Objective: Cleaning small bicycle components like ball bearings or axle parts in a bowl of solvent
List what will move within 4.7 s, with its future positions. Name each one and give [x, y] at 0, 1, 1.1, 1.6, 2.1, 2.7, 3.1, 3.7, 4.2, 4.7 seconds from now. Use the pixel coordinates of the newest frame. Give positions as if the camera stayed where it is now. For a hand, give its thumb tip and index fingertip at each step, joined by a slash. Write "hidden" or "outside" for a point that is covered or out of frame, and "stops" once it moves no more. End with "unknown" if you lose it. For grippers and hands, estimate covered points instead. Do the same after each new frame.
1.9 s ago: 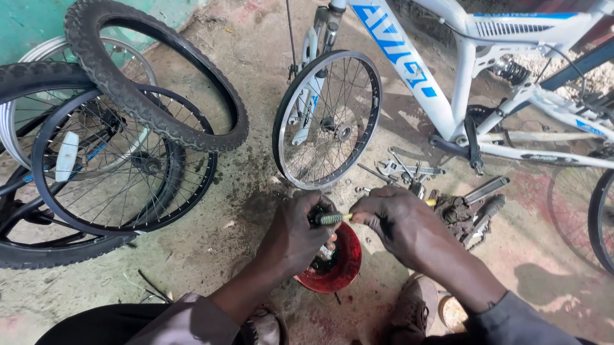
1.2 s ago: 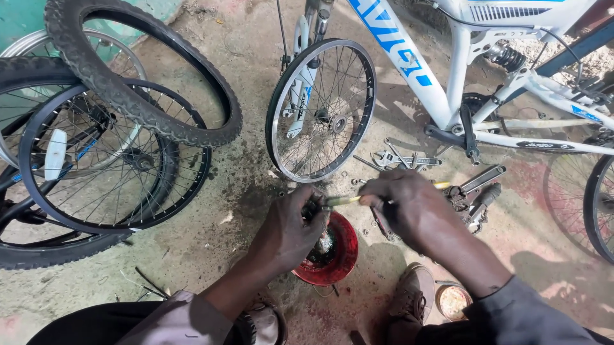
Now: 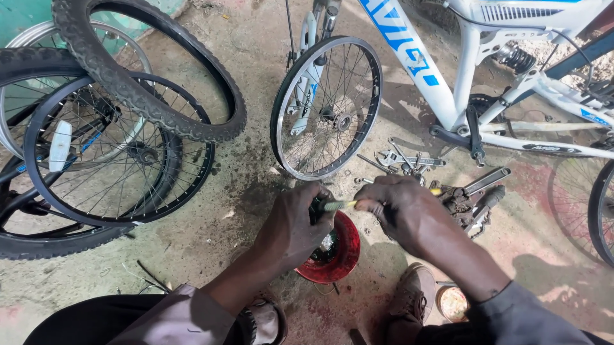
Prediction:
yellow toothbrush: [353, 203] [373, 198] [386, 199] [376, 240] [329, 211] stops
small metal axle part: [319, 205] [322, 204] [325, 204] [330, 215] [333, 223] [322, 221] [321, 228] [327, 213] [329, 214] [331, 219]
blue-handled cone wrench: hidden hidden hidden [432, 215] [432, 215] [432, 215] [427, 211] [392, 212] [351, 213] [348, 231]
left hand: [327, 215]/[323, 210] [327, 206]/[328, 206] [327, 204]/[328, 206] [328, 220]/[325, 222] [337, 224]/[338, 224] [323, 219]/[322, 214] [323, 227]/[324, 220] [329, 208]/[330, 210] [333, 210]/[334, 215] [332, 215]/[333, 217]
right hand: [359, 202]/[363, 215] [379, 199]/[379, 208] [395, 203]/[393, 206] [364, 249]/[364, 244] [363, 230]/[371, 226] [407, 204]/[408, 208] [421, 215]/[416, 223] [399, 201]/[392, 200] [348, 209]/[347, 223] [334, 217]/[338, 226]

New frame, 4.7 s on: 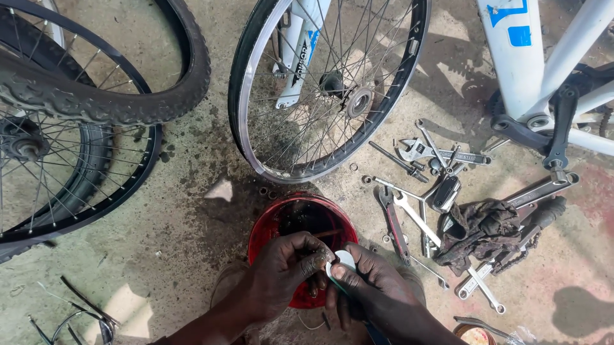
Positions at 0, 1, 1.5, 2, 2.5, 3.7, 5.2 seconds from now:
left hand: [327, 258]/[329, 261] [322, 252]/[331, 258] [323, 252]/[330, 262] [324, 258]/[334, 266] [325, 256]/[334, 267] [319, 244]/[321, 270] [321, 244]/[328, 263]
right hand: [330, 269]/[335, 281] [329, 265]/[330, 282] [330, 267]/[332, 282] [328, 270]/[326, 288] [326, 265]/[322, 282] stops

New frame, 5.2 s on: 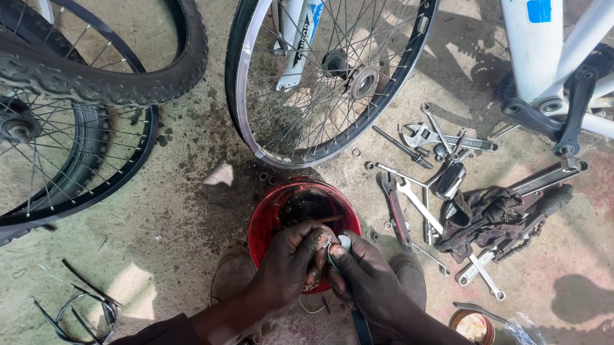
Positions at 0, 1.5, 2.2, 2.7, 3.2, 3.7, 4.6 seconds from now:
small metal axle part: [324, 242] [318, 242] [320, 241] [322, 241] [322, 240] [323, 244] [314, 235]
left hand: [324, 231]/[330, 251] [316, 236]/[331, 229] [319, 234]/[323, 252] [320, 236]/[328, 248] [320, 231]/[325, 251] [321, 236]/[327, 254] [313, 233]/[325, 217]
right hand: [330, 246]/[325, 266] [338, 238]/[339, 263] [328, 245]/[326, 262] [327, 245]/[325, 262] [330, 241]/[321, 261] [328, 244]/[323, 265] [329, 243]/[329, 261]

